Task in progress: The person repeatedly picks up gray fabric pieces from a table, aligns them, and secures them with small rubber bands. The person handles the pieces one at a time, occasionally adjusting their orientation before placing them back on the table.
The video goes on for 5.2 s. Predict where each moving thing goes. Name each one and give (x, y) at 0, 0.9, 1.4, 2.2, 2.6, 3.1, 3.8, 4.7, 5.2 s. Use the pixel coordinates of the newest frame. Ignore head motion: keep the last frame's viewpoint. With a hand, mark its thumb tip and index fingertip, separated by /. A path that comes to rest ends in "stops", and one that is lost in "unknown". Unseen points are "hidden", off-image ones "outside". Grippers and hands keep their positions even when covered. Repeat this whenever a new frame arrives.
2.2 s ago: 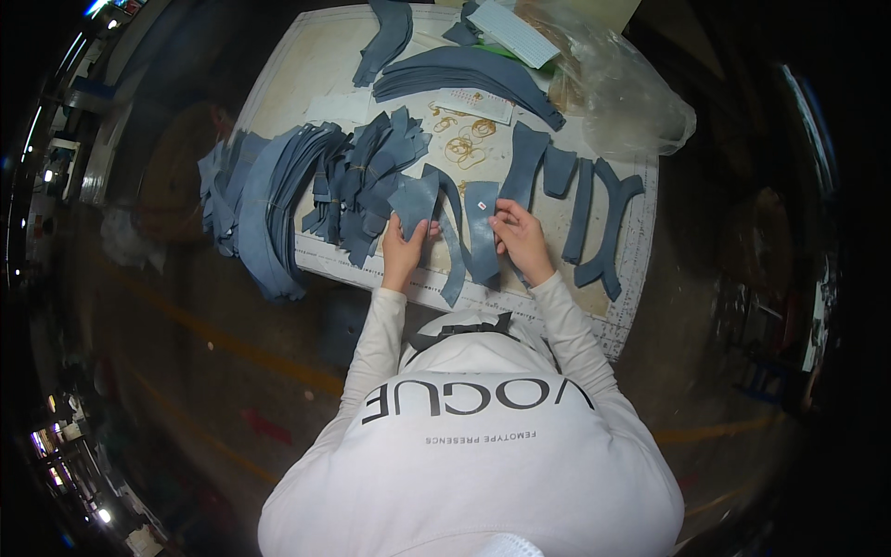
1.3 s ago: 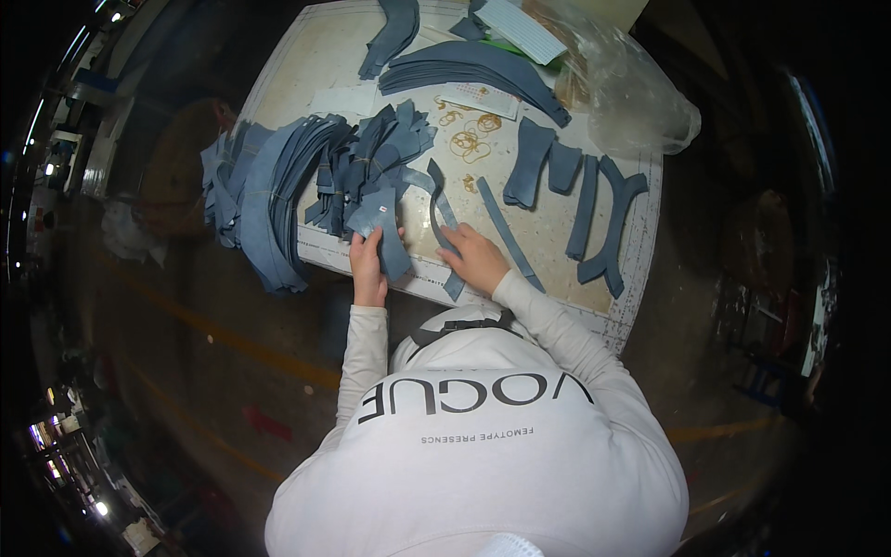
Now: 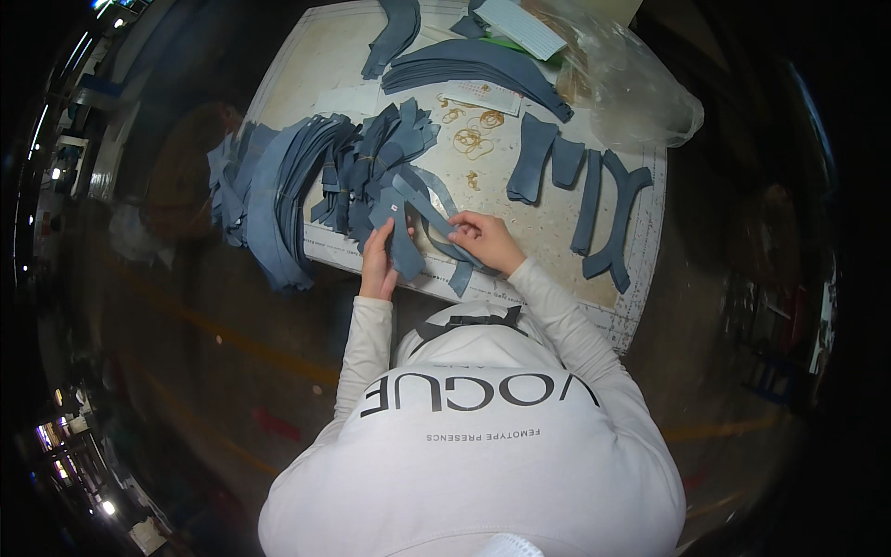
gray fabric pieces with white sticker: (397, 230) (376, 231) (384, 232) (458, 229) (449, 220) (446, 199) (314, 26) (351, 29) (347, 36)
narrow gray fabric strip: (434, 213) (452, 196) hidden hidden hidden hidden hidden hidden hidden
curved gray fabric strip: (445, 237) (464, 213) (446, 210) hidden hidden hidden hidden hidden hidden
left hand: (386, 221)/(396, 216) (363, 225)/(372, 220) (372, 227)/(379, 223) (452, 239)/(446, 233) (451, 233)/(437, 237) (445, 220)/(442, 217) (311, 19)/(320, 21) (349, 42)/(338, 43) (356, 101)/(350, 88)
right hand: (456, 241)/(454, 227) (456, 211)/(451, 215) (451, 223)/(450, 210) (467, 236)/(466, 223) (457, 235)/(458, 228) (456, 212)/(459, 221) (459, 213)/(456, 209) stops

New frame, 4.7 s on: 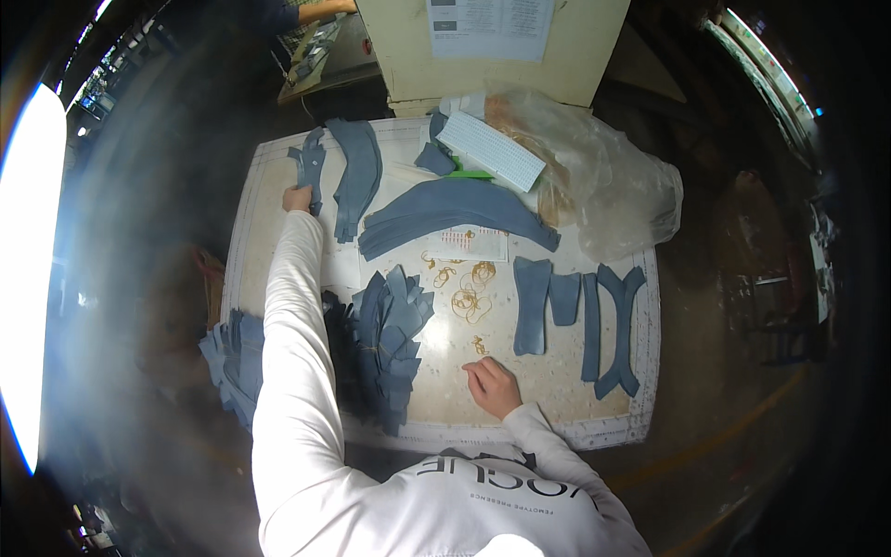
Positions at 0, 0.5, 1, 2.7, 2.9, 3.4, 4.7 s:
gray fabric pieces with white sticker: (309, 167) (307, 186) stops
bundle of curved gray fabric pieces: hidden (349, 355) (347, 349) (430, 418) (455, 387) (451, 360) (452, 394)
left hand: (311, 183)/(299, 182) (340, 278)/(329, 263) (356, 339)/(330, 329) (413, 387)/(422, 368) (427, 353)/(434, 351) (443, 375)/(443, 376) (424, 371)/(422, 375)
right hand: (473, 374)/(469, 371) (471, 372)/(466, 366) (465, 374)/(458, 367) (466, 400)/(457, 381) (472, 412)/(471, 404) (471, 403)/(468, 373) (462, 369)/(462, 343)

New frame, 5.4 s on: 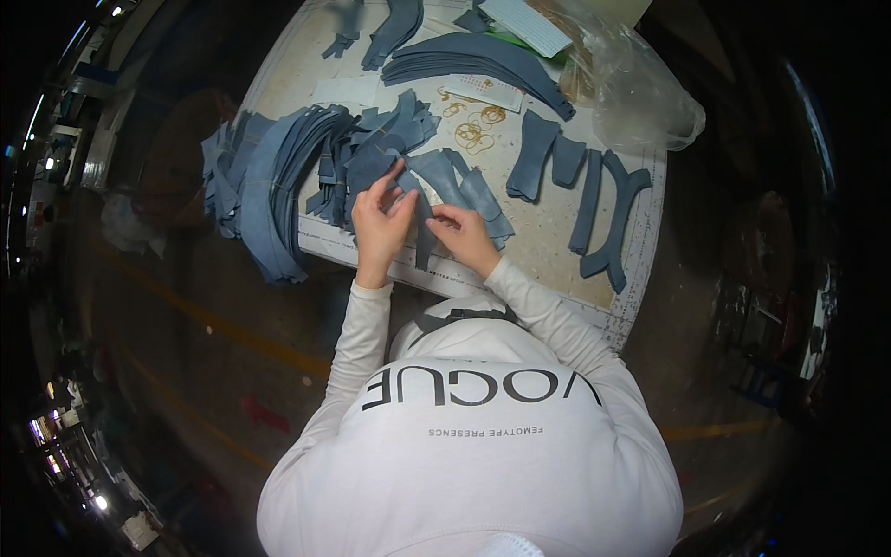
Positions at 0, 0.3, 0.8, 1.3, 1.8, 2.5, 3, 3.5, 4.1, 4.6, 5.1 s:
bundle of curved gray fabric pieces: (422, 216) (423, 235) (425, 222) (438, 233) stops
wide gray fabric piece: (441, 180) (441, 180) (441, 184) (447, 185) (447, 185) (433, 192) (477, 199) (478, 206) (486, 219) (493, 225) (471, 241)
left hand: (409, 195)/(397, 168) (413, 178)/(409, 155) (431, 231)/(415, 228) (430, 191)/(431, 192) (429, 183)/(424, 180) (422, 195)/(435, 194) (410, 208)/(403, 203) (444, 221)/(440, 221) (425, 206)/(424, 211) (389, 211)/(387, 210) (393, 214)/(393, 211)
right hand: (423, 224)/(425, 213) (433, 243)/(429, 239) (458, 217)/(457, 207) (442, 235)/(452, 236) (456, 245)/(462, 238) (454, 203)/(460, 198) (489, 209)/(494, 192) (498, 213)/(498, 202) (493, 241)/(501, 216) (510, 226)/(514, 218) (489, 219)/(485, 202)

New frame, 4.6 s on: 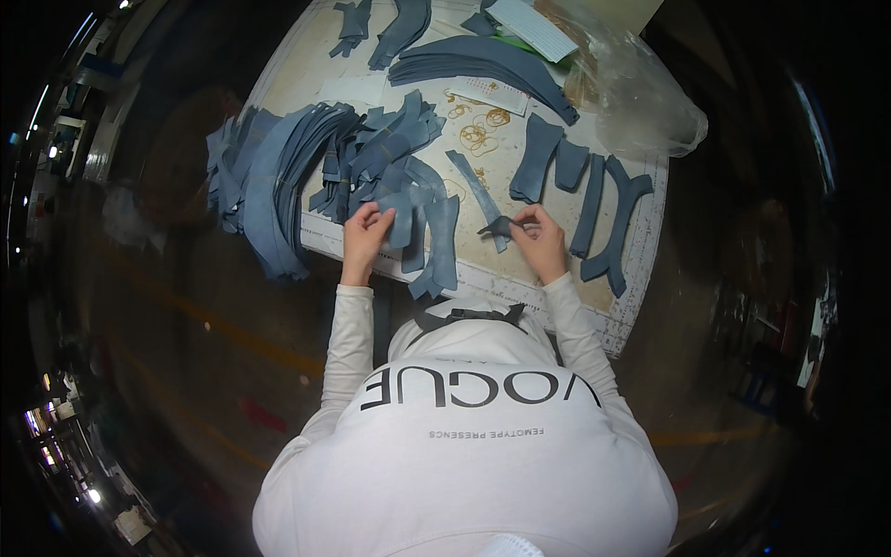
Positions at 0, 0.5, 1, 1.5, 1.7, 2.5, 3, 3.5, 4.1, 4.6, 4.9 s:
wide gray fabric piece: (496, 227) (473, 242) (466, 242) (467, 225) (485, 209) (407, 219) (389, 196) (424, 208) (418, 203) (416, 203) (395, 192)
narrow gray fabric strip: (477, 192) (477, 192) (477, 192) (477, 192) (477, 192) (483, 196) (478, 187) (466, 172) (460, 178) (437, 217) (470, 214)
left hand: (392, 210)/(391, 209) (396, 213)/(397, 211) (457, 240)/(439, 233) (456, 227)/(445, 226) (443, 222)/(445, 211) (407, 216)/(421, 204) (385, 201)/(401, 201) (441, 214)/(444, 206) (429, 205)/(439, 201) (423, 199)/(435, 201) (410, 198)/(419, 197)
right hand: (512, 228)/(516, 220) (491, 221)/(488, 203) (502, 231)/(502, 223) (479, 229)/(481, 229) (494, 216)/(498, 215) (492, 236)/(506, 223) (496, 220)/(500, 211) (467, 195)/(467, 179) (473, 190)/(474, 184) (447, 226)/(447, 210) (472, 219)/(472, 208)

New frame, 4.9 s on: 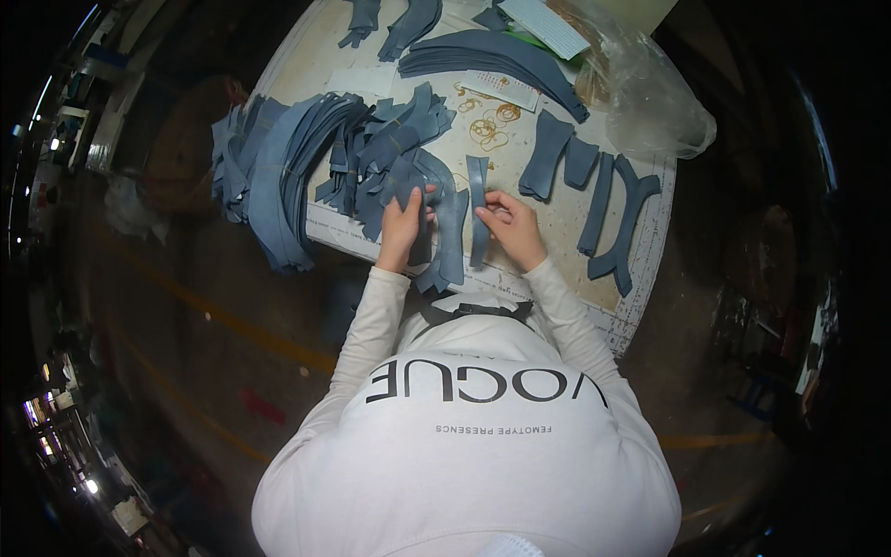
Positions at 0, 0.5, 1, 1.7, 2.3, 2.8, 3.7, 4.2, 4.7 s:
wide gray fabric piece: (404, 184) (442, 200) (479, 217) (431, 207) (412, 201) (432, 216) hidden hidden hidden
narrow gray fabric strip: (479, 209) (504, 190) (504, 190) (504, 190) (501, 210) (496, 212) (374, 236) hidden hidden
left hand: (419, 191)/(427, 190) (422, 214)/(408, 205) (413, 208)/(403, 208) (433, 224)/(411, 204) (417, 204)/(423, 202) (432, 209)/(451, 215) (367, 206)/(378, 201) (429, 219)/(437, 221) (425, 221)/(435, 223)
right hand: (480, 213)/(481, 203) (475, 223)/(482, 218) (477, 204)/(484, 197) (480, 213)/(486, 197) (509, 234)/(516, 219) (491, 211)/(492, 205) (455, 232)/(460, 218) (453, 219)/(460, 202) (449, 241)/(456, 230)

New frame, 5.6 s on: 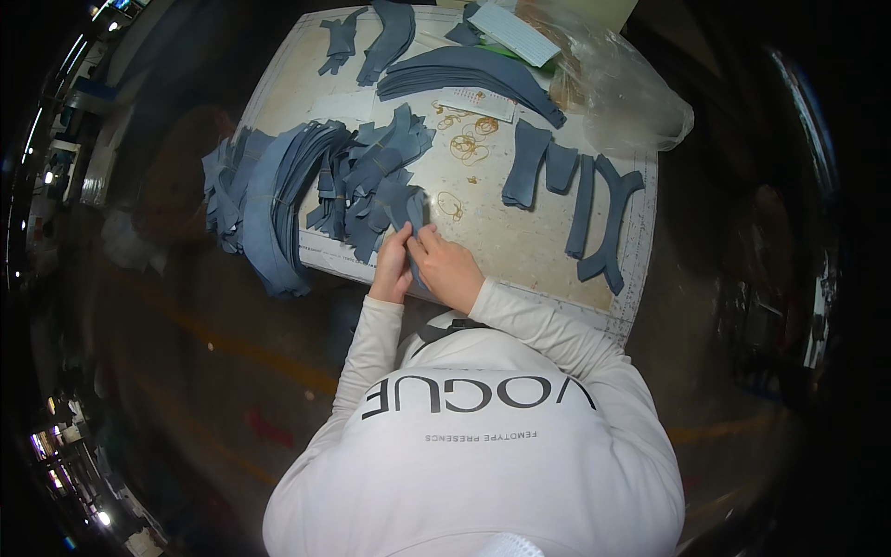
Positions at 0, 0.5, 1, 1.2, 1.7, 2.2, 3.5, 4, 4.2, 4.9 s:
bundle of curved gray fabric pieces: (409, 223) (391, 218) (399, 223) (395, 223) (399, 226) (440, 207) (476, 237) (505, 253) (508, 246) (615, 120)
small yellow rubber band: (450, 205) (450, 205) (447, 202) (445, 209) (443, 205) (463, 213) (471, 239) (485, 257) (491, 249) (636, 129)
left hand: (403, 222)/(424, 224) (382, 206)/(391, 213) (391, 216)/(400, 212) (391, 214)/(397, 211) (396, 218)/(402, 224) (442, 213)/(448, 210) (455, 247)/(447, 250) (479, 259)/(478, 262) (484, 250)/(485, 248) (463, 183)/(472, 168)
right hand: (420, 266)/(414, 246) (452, 202)/(458, 195) (448, 200)/(453, 198) (452, 203)/(455, 200) (445, 198)/(447, 192) (469, 204)/(455, 207) (470, 232)/(465, 217) (500, 245)/(504, 234) (558, 201)/(567, 189) (647, 132)/(644, 123)

